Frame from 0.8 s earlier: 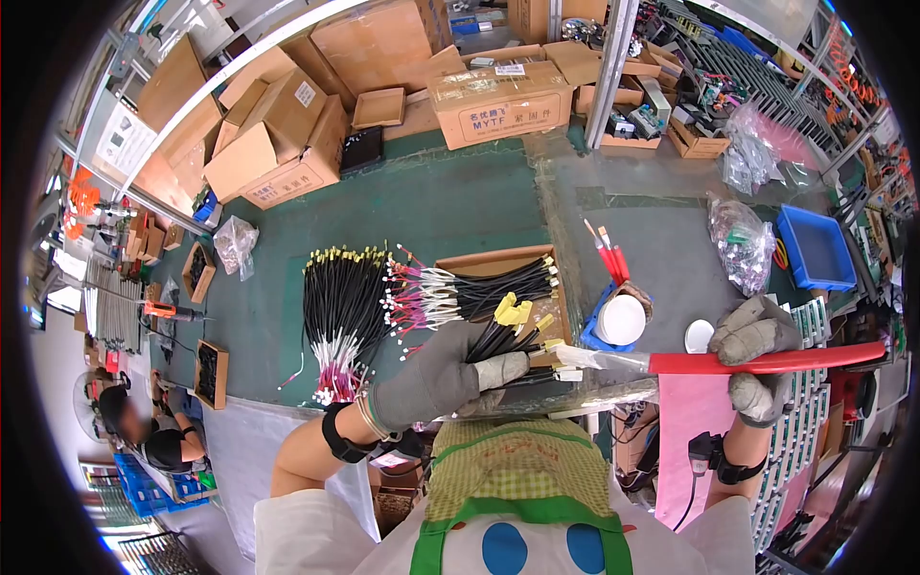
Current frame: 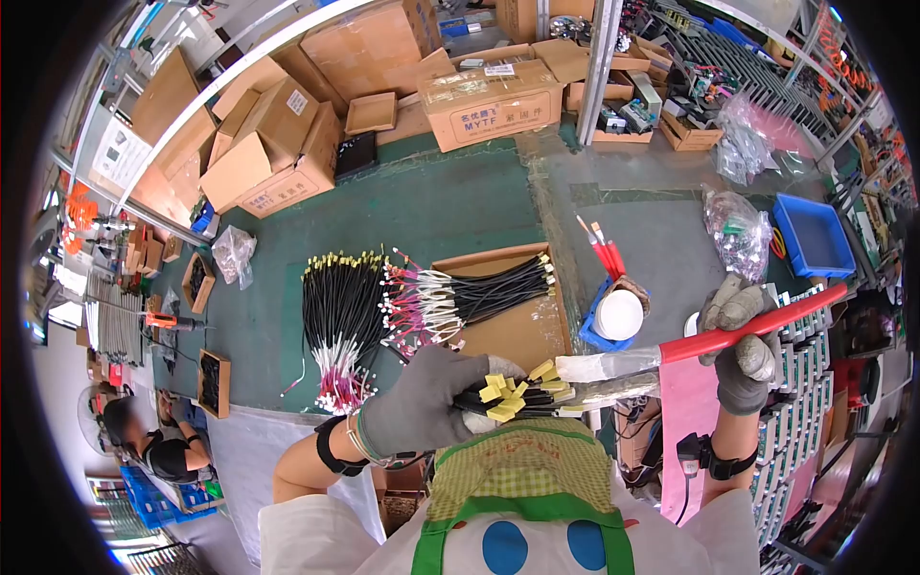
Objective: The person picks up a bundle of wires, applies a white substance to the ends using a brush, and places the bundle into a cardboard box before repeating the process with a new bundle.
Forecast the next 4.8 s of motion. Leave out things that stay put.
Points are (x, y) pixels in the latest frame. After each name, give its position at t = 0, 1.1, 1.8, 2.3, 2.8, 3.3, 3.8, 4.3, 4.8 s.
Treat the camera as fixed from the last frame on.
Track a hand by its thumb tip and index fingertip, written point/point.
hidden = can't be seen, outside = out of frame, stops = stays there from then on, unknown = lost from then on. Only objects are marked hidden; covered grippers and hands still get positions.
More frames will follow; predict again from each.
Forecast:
red-handled flat brush: (707, 342) (709, 355) (690, 339) (706, 299) (711, 288) (693, 286) (707, 308) (703, 301) (688, 278)
bundle of black wires with yellow ends: (467, 398) (397, 357) (385, 352) (428, 306) (438, 355) (448, 371) (451, 388) (447, 384) (434, 370)
left hand: (510, 424)/(520, 379) (485, 379)/(503, 368) (462, 375)/(494, 348) (451, 269)/(476, 279) (490, 361)/(487, 334) (505, 375)/(500, 342) (504, 399)/(497, 375) (496, 386)/(489, 377) (477, 360)/(480, 360)
right hand: (748, 349)/(730, 313) (756, 353)/(730, 324) (703, 345)/(689, 316) (740, 296)/(721, 280) (742, 295)/(726, 270) (774, 314)/(722, 268) (742, 290)/(718, 280) (756, 270)/(720, 269) (733, 255)/(697, 252)

